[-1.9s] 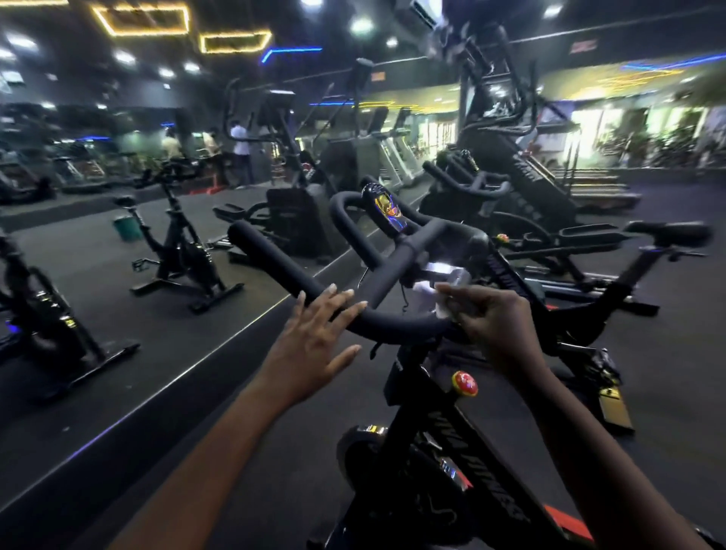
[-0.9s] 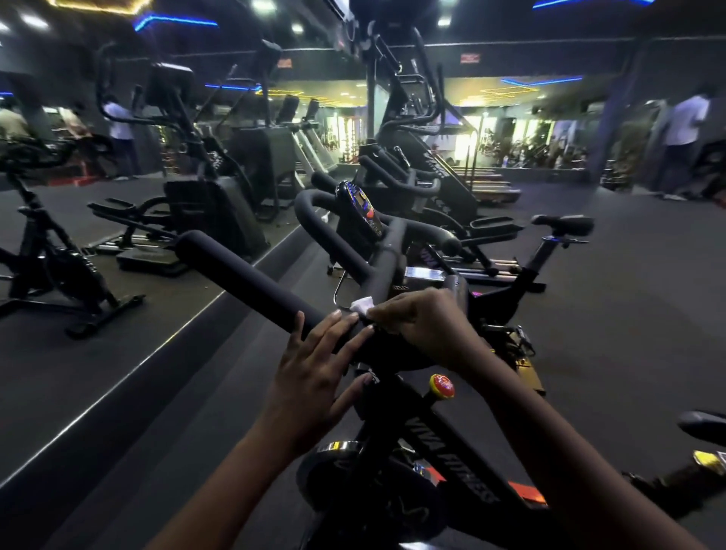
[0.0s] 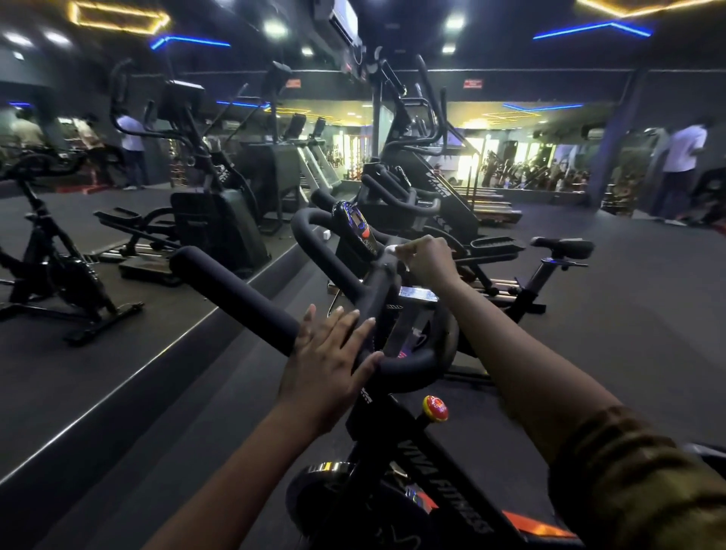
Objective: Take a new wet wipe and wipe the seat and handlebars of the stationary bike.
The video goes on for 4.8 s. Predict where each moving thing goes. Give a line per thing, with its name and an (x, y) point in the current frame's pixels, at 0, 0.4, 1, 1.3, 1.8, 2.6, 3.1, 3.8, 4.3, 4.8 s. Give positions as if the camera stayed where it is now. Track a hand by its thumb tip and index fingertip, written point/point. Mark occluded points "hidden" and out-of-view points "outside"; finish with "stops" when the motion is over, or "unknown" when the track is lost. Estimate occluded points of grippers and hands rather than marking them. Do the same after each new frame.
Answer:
white wet wipe: (392, 248) (380, 282) (435, 317) (425, 343) (450, 334) (435, 354) (433, 335) (331, 362) (343, 305) (304, 334)
left hand: (378, 345)/(366, 325) (375, 345)/(366, 326) (391, 364)/(390, 340) (390, 365)/(390, 341) (390, 363)/(390, 342) (391, 366)/(388, 342) (387, 374)/(386, 341) (353, 411)/(319, 360) (341, 342)/(278, 352) (329, 335)/(278, 346)
right hand: (394, 255)/(395, 252) (394, 287)/(384, 280) (453, 328)/(438, 315) (450, 360)/(431, 340) (461, 367)/(458, 328) (454, 378)/(441, 349) (447, 347)/(426, 332) (350, 373)/(335, 360) (375, 292)/(350, 305) (324, 323)/(309, 333)

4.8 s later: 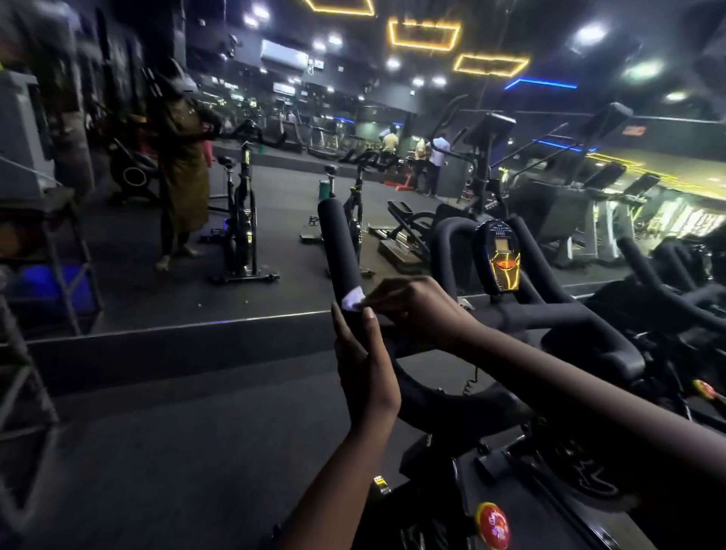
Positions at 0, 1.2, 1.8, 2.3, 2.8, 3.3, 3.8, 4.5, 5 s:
white wet wipe: (353, 299) (324, 209) (327, 203) (365, 292) (357, 279) (441, 287) (431, 310) (521, 213) (506, 289)
left hand: (363, 309)/(331, 296) (352, 291)/(328, 286) (345, 284)/(329, 273) (347, 284)/(329, 272) (346, 284)/(329, 272) (361, 285)/(331, 273) (376, 299)/(335, 272) (460, 333)/(459, 292) (479, 334)/(459, 294)
right hand: (373, 302)/(360, 304) (338, 218)/(322, 218) (358, 216)/(329, 203) (381, 297)/(365, 285) (369, 271)/(354, 259) (466, 290)/(437, 281) (435, 324)/(423, 315) (528, 231)/(522, 211) (510, 315)/(496, 289)

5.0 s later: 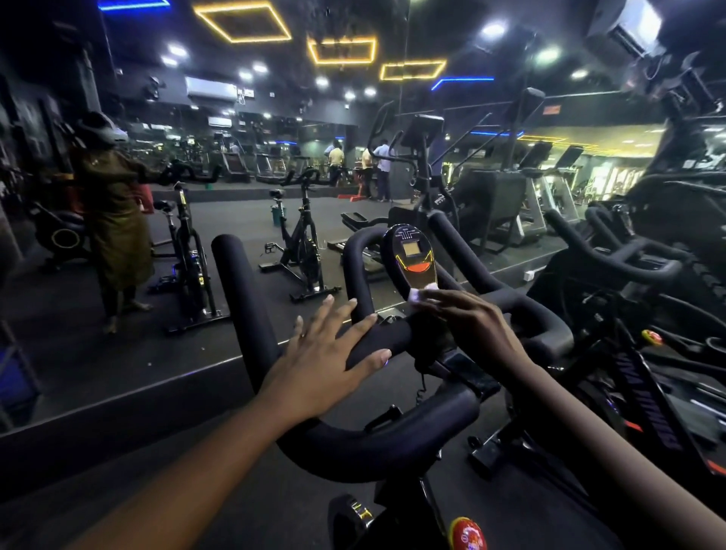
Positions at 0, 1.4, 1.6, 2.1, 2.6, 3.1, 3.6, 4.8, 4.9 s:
white wet wipe: (421, 294) (402, 270) (426, 292) (420, 274) (392, 236) (450, 320) (464, 368) (476, 369) (475, 377)
left hand: (390, 352)/(376, 309) (395, 367)/(385, 321) (388, 363)/(386, 319) (391, 365)/(386, 318) (389, 366)/(386, 318) (397, 365)/(387, 315) (397, 411)/(411, 360) (397, 406)/(408, 358) (404, 397)/(407, 358)
right hand: (431, 320)/(411, 296) (406, 302)/(393, 291) (435, 320)/(413, 302) (435, 303)/(418, 284) (414, 262)/(394, 241) (485, 343)/(460, 327) (503, 376)/(480, 366) (518, 391)/(478, 368) (516, 408)/(481, 384)

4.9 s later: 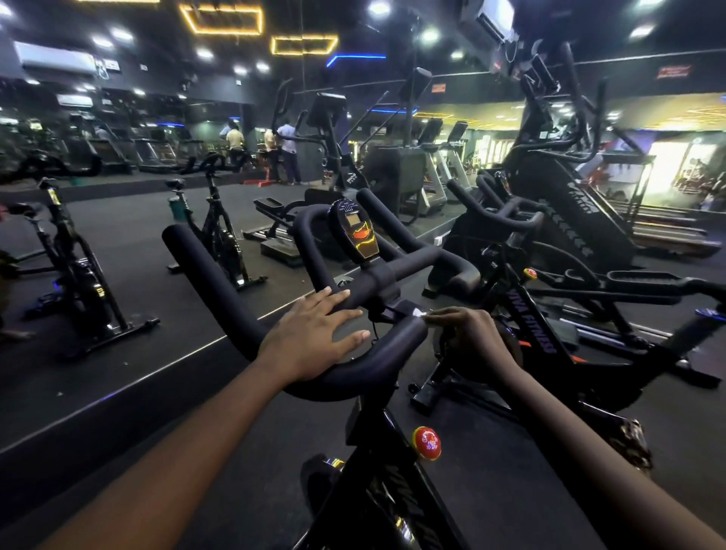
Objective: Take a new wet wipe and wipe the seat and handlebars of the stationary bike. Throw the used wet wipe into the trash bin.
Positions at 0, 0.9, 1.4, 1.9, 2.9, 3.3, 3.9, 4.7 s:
white wet wipe: (417, 313) outside outside hidden hidden outside outside outside
left hand: (373, 332)/(365, 307) outside/(402, 503) outside unknown
right hand: (449, 328)/(422, 317) outside unknown

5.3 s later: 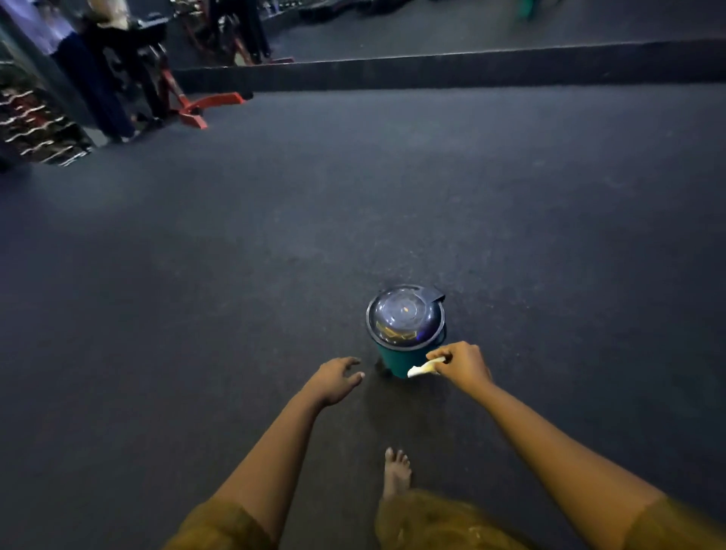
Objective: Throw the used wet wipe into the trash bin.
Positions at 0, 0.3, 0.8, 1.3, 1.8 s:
white wet wipe: (424, 367) (393, 308) (387, 315) (394, 325) (394, 325)
left hand: (364, 378)/(358, 365) (338, 301)/(339, 306) (362, 310)/(365, 317) (370, 322)/(366, 328) (368, 318)/(368, 324)
right hand: (440, 370)/(432, 359) (400, 309)/(400, 303) (391, 316)/(396, 315) (395, 328)/(401, 327) (396, 328)/(402, 327)

